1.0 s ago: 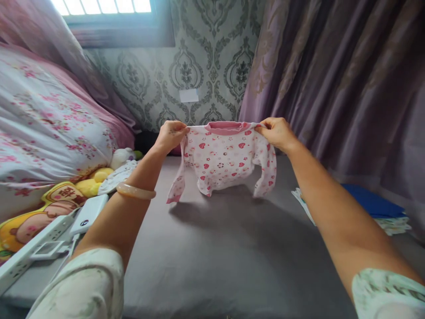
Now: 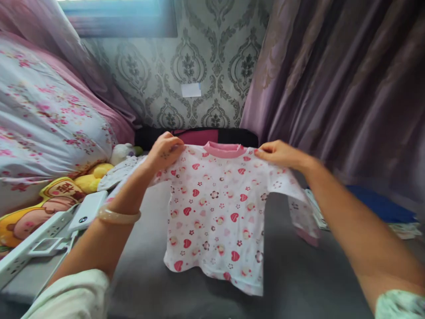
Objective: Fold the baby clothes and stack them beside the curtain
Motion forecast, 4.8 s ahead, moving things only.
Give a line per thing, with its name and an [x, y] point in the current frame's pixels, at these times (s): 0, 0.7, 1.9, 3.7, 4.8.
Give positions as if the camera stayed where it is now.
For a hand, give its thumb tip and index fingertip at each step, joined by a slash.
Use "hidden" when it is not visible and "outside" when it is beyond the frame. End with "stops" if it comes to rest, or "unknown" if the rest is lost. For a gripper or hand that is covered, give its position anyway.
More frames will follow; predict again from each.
pink heart-print baby shirt: [218, 213] [214, 211] [212, 208] [207, 198] [206, 199]
left hand: [184, 147]/[185, 148] [194, 173]/[192, 175] [206, 170]/[203, 170] [248, 185]/[246, 177] [249, 185]/[246, 177]
right hand: [251, 155]/[258, 160] [235, 176]/[237, 177] [221, 171]/[222, 170] unknown

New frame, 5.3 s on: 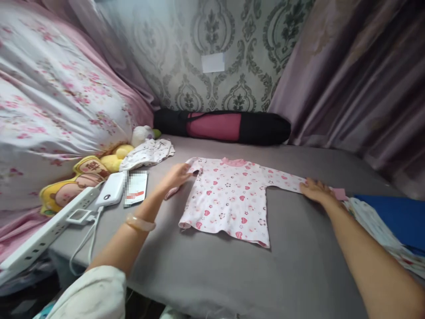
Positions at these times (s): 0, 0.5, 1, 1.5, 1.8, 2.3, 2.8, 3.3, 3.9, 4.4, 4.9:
left hand: [193, 174]/[192, 169] [170, 178]/[163, 177] [158, 153]/[154, 153] [158, 155]/[157, 154] [168, 154]/[169, 149] [224, 168]/[227, 165] [227, 168]/[225, 160] [264, 242]/[261, 233] [267, 238]/[261, 240] [258, 242]/[263, 241] [264, 237]/[265, 241]
right hand: [300, 182]/[307, 178] [249, 168]/[252, 161] [206, 164]/[206, 159] [196, 166]/[202, 159] [196, 165]/[202, 159] [238, 171]/[243, 163] [241, 170]/[244, 161] [270, 184]/[260, 180] [267, 185]/[261, 184] stops

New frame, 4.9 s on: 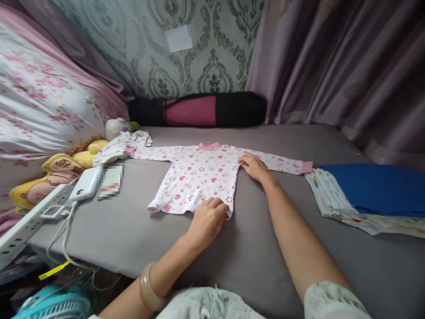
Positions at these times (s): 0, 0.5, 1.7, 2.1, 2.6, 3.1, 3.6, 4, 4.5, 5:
left hand: [226, 212]/[230, 216] [233, 217]/[237, 223] [234, 224]/[239, 222] [151, 212]/[149, 207] [154, 200]/[154, 202] [141, 204]/[147, 188] [141, 207]/[148, 204] [184, 180]/[191, 175] [184, 171]/[184, 162] [199, 205]/[202, 188]
right hand: [243, 164]/[237, 164] [248, 161]/[241, 163] [211, 177]/[216, 165] [210, 189]/[214, 176] [211, 196]/[214, 182] [210, 197]/[214, 182] [213, 200]/[214, 186] [197, 186]/[201, 174] [213, 172]/[219, 162] [208, 203]/[209, 187]

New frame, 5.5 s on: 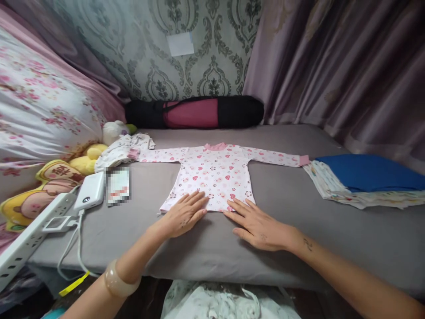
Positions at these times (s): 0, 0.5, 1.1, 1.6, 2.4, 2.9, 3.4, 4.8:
left hand: [205, 212]/[209, 199] [209, 172]/[209, 166] [211, 154]/[209, 148] [211, 155]/[209, 149] [239, 154]/[242, 153] [249, 158]/[247, 151] [252, 160]/[248, 150] [199, 140]/[206, 147]
right hand: [235, 231]/[224, 213] [226, 167]/[224, 161] [218, 152]/[222, 145] [278, 149]/[276, 149] [299, 155]/[297, 154] [300, 130]/[304, 130] unknown

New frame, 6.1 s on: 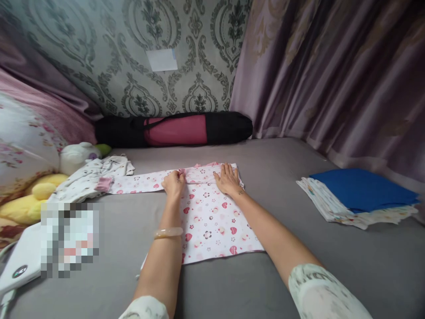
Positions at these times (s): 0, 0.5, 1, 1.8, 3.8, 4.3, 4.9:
left hand: [183, 174]/[182, 177] [181, 176]/[180, 169] [181, 175]/[178, 171] [148, 178]/[147, 178] [105, 166]/[103, 164] [141, 153]/[139, 154] [182, 152]/[181, 152]
right hand: [215, 173]/[223, 165] [223, 172]/[230, 164] [214, 172]/[219, 164] [180, 182]/[182, 174] [163, 183]/[172, 172] [162, 188]/[171, 171] [210, 164]/[206, 166]

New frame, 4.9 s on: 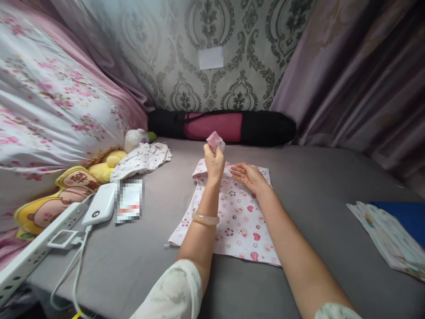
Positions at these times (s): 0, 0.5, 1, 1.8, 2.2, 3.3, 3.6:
left hand: [217, 148]/[216, 148] [228, 156]/[228, 153] [206, 174]/[210, 165] [209, 173]/[213, 166] [235, 174]/[232, 166] [220, 169]/[211, 164] [217, 167]/[215, 166]
right hand: [241, 164]/[236, 165] [254, 161]/[246, 164] [253, 170]/[251, 166] [263, 174]/[261, 171] [239, 177]/[237, 168] [246, 175]/[256, 168] [251, 173]/[255, 167]

